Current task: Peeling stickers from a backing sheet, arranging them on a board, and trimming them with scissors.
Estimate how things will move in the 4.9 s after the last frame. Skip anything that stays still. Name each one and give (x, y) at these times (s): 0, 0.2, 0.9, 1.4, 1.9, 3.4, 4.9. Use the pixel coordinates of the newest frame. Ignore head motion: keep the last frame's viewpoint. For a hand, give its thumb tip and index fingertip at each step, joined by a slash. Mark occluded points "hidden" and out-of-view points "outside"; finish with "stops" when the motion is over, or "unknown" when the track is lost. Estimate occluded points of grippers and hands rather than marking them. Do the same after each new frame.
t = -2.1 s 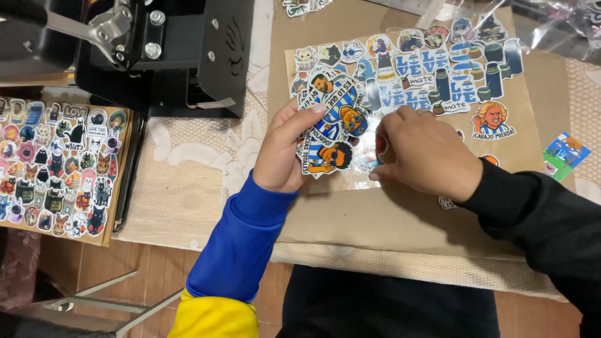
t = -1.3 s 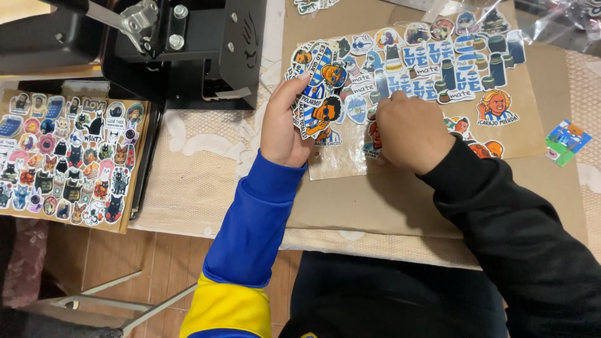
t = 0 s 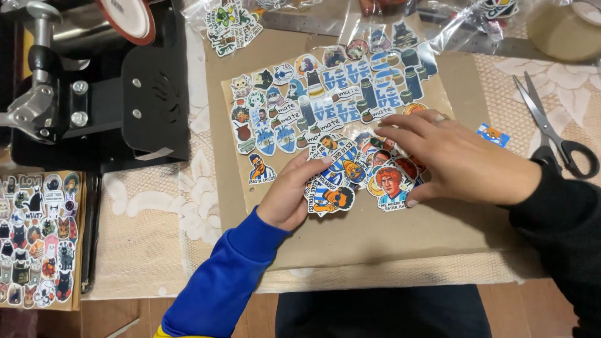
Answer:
stack of assorted cartoon stickers: (333, 174) (337, 176) (332, 178) (337, 176) (337, 177) (332, 186) (338, 174)
blonde 'Carajo mierda' sticker: (414, 110) (414, 110) (412, 122) (398, 187) (396, 185) (513, 104) hidden
small sticker pile with red-haired portrait: (393, 185) (398, 185) (398, 185) (391, 189) (392, 190) (518, 113) (518, 113)
'Hermosa mañana' sticker: hidden hidden hidden hidden hidden (399, 184) (486, 119)
teal-haired 'Te quedo listooo' sticker: (368, 146) (368, 146) (368, 146) (368, 146) (368, 146) (368, 146) (388, 184)
blue-capped 'Es lo que hay' sticker: (347, 167) (352, 171) (346, 170) (349, 170) (351, 170) (348, 182) (350, 170)
left hand: (331, 161)/(336, 150) (334, 164)/(342, 153) (329, 165)/(335, 154) (331, 163)/(339, 151) (332, 165)/(342, 152) (331, 173)/(343, 162) (338, 193)/(339, 152)
right hand: (411, 206)/(377, 131) (433, 152)/(432, 85) (423, 142)/(422, 108) (407, 193)/(401, 168) (409, 203)/(387, 162) (389, 200)/(405, 155) (402, 203)/(390, 166)

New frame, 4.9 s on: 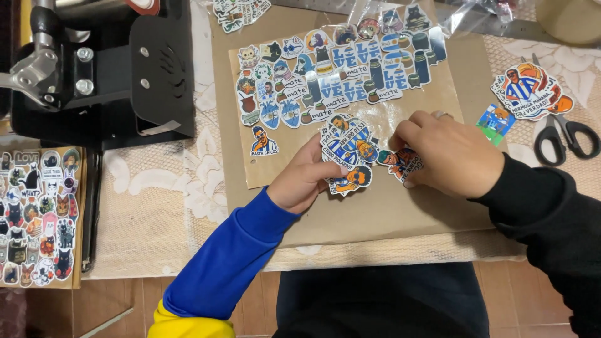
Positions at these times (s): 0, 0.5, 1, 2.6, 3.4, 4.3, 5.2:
stack of assorted cartoon stickers: (348, 153) (352, 150) (351, 151) (379, 214) (376, 198) (360, 166) (359, 167)
teal-haired 'Te quedo listooo' sticker: (398, 162) (524, 70) (504, 39) stops
blue-capped 'Es lo que hay' sticker: (361, 148) (366, 147) (378, 135) (404, 112) (512, 73) hidden hidden
'Todo piolardo' portrait sticker: hidden hidden (345, 142) (380, 210) (375, 191) (362, 158) (361, 153)
Messi 'Anda pa lla bobo' sticker: hidden hidden hidden (402, 196) (389, 175) (356, 140) (352, 141)
orange-faced 'Gracias totales' sticker: (351, 178) (353, 176) (358, 173) (360, 239) (360, 226) (365, 194) (364, 186)
left hand: (349, 170)/(349, 131) (352, 165)/(350, 129) (351, 162)/(345, 134) (366, 222)/(390, 197) (367, 209)/(383, 181) (363, 178)/(364, 149) (349, 153)/(356, 142)
right hand: (410, 184)/(399, 147) (521, 79)/(530, 67) (374, 149)/(390, 128) (418, 96)/(427, 73) (529, 54)/(542, 39) (385, 167)/(383, 134) (371, 148)/(378, 136)

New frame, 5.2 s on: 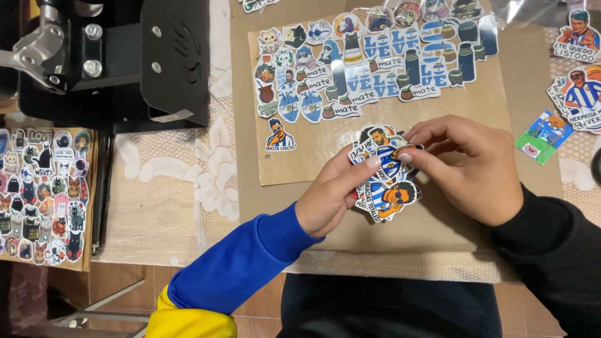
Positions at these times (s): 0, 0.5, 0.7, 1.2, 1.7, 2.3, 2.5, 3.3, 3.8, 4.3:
stack of assorted cartoon stickers: (384, 176) (380, 167) (378, 168) (388, 190) (388, 188) (404, 236) (402, 235) (400, 212) (377, 155) (371, 147)
'Todo piolardo' portrait sticker: (390, 161) (454, 181) (430, 187) stops
Messi 'Anda pa lla bobo' sticker: (377, 144) (378, 148) (379, 149) (398, 170) (404, 167) (314, 147) (289, 144) (313, 140) stops
orange-faced 'Gracias totales' sticker: (389, 196) (384, 192) (383, 193) (391, 216) (392, 212) (381, 262) (380, 265) (384, 246) (399, 174) (400, 162)
'Eah eah pepe' portrait sticker: hidden hidden hidden hidden hidden (417, 216) (418, 219) (403, 193) (370, 136) (366, 131)
left hand: (376, 161)/(383, 145) (375, 171)/(373, 138) (376, 172)/(375, 141) (392, 196)/(399, 163) (371, 162)/(379, 154) (402, 224)/(421, 216) (407, 226)/(422, 218) (394, 201)/(411, 189) (368, 158)/(371, 135) (381, 171)/(368, 134)
right hand: (401, 157)/(411, 144) (474, 168)/(465, 153) (445, 168)/(443, 135) (404, 192)/(391, 145) (404, 188)/(408, 151) (319, 130)/(313, 106) (290, 127)/(281, 105) (370, 97)/(382, 86) (408, 203)/(422, 146) (418, 161)/(418, 155)

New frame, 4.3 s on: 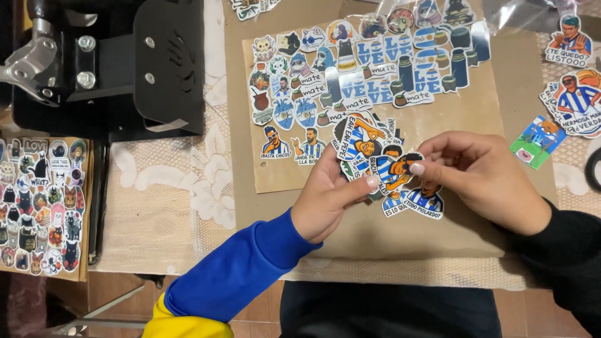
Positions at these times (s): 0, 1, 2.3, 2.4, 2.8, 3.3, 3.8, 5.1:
stack of assorted cartoon stickers: (366, 155) (409, 237) (372, 159) (371, 158) (372, 164) (403, 239) (403, 217) (384, 182)
orange-faced 'Gracias totales' sticker: (394, 172) (369, 150) (343, 144) stops
'Estamos mal pero no tan mal' sticker: hidden (403, 254) (383, 171) (386, 170) (395, 182) (387, 138) (374, 128) (374, 128)
'Eah eah pepe' portrait sticker: (362, 139) (409, 222) (370, 142) (368, 140) (371, 153) (405, 231) (402, 208) (381, 170)
left hand: (376, 179)/(364, 142) (385, 253)/(416, 220) (374, 186)/(370, 148) (375, 186)/(369, 147) (367, 168)/(371, 154) (396, 240)/(414, 228) (393, 222)/(412, 196) (383, 197)/(386, 163)
right hand: (413, 169)/(414, 163) (383, 127)/(379, 111) (404, 197)/(412, 156) (401, 198)/(405, 146) (409, 172)/(410, 169) (392, 124)/(389, 92) (413, 103)/(427, 57) (414, 163)/(413, 165)

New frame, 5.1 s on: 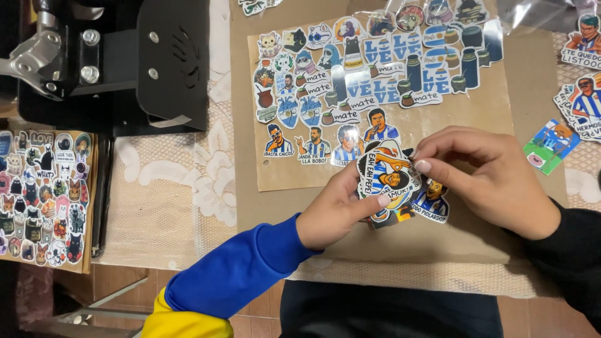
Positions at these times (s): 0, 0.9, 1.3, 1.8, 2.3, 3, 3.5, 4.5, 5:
stack of assorted cartoon stickers: (389, 183) (391, 190) (390, 188) (382, 185) (394, 197) (395, 197) (404, 212) (399, 206) (409, 228)
'Eah eah pepe' portrait sticker: (386, 171) (405, 171) (479, 112) (458, 164) hidden hidden hidden hidden (433, 192)
yellow-faced 'Gracias totales' sticker: hidden (384, 182) (384, 181) (379, 175) (395, 190) (420, 185) (399, 177) (405, 180) (430, 158)
left hand: (387, 199)/(391, 164) (391, 205)/(394, 169) (392, 213)/(398, 176) (378, 205)/(385, 169) (395, 216)/(404, 182) (394, 221)/(403, 182) (401, 228)/(414, 194) (393, 212)/(405, 180) (398, 238)/(422, 212)
right hand: (420, 165)/(419, 167) (419, 175)/(423, 173) (493, 115)/(483, 87) (485, 161)/(486, 126) (400, 216)/(381, 156) (427, 168)/(426, 160) (424, 172)/(430, 174) (431, 173)/(420, 163) (449, 149)/(434, 128)

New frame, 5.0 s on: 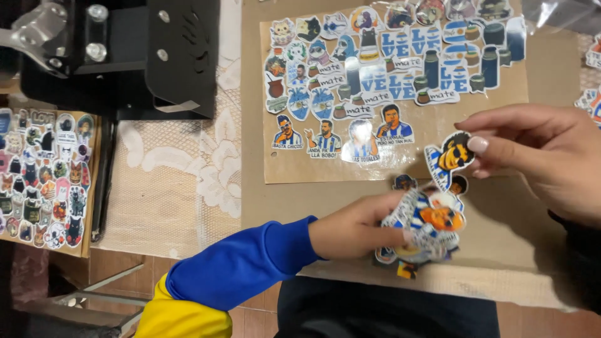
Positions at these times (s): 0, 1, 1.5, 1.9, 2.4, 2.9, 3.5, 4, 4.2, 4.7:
stack of assorted cartoon stickers: (421, 230) (419, 252) (421, 252) (422, 249) (421, 252) (422, 254) (409, 198) (427, 253) (424, 246) (407, 195)
orange-faced 'Gracias totales' sticker: (361, 142) (361, 142) (361, 142) (357, 144) (360, 142) (396, 158) (466, 218) stops
yellow-faced 'Gracias totales' sticker: (449, 160) (357, 145) (420, 129) hidden hidden hidden (421, 136) stops
bald man with sunglasses sticker: (427, 216) (435, 243) (435, 242) (435, 240) (435, 242) (434, 242) (408, 173) (393, 134) (364, 140) (362, 140)
left hand: (410, 240)/(434, 214) (414, 257)/(435, 242) (415, 257)/(434, 244) (414, 257)/(432, 242) (411, 259)/(432, 241) (413, 261)/(439, 238) (404, 202)/(413, 167) (413, 261)/(435, 246) (412, 256)/(435, 238) (403, 205)/(416, 164)
right hand: (467, 152)/(453, 130) (359, 121)/(348, 95) (428, 108)/(422, 86) (365, 168)/(362, 121) (363, 164)/(371, 117) (393, 152)/(397, 132) (426, 182)/(435, 172) (414, 119)/(399, 114) (368, 122)/(368, 128) (441, 116)/(443, 102)

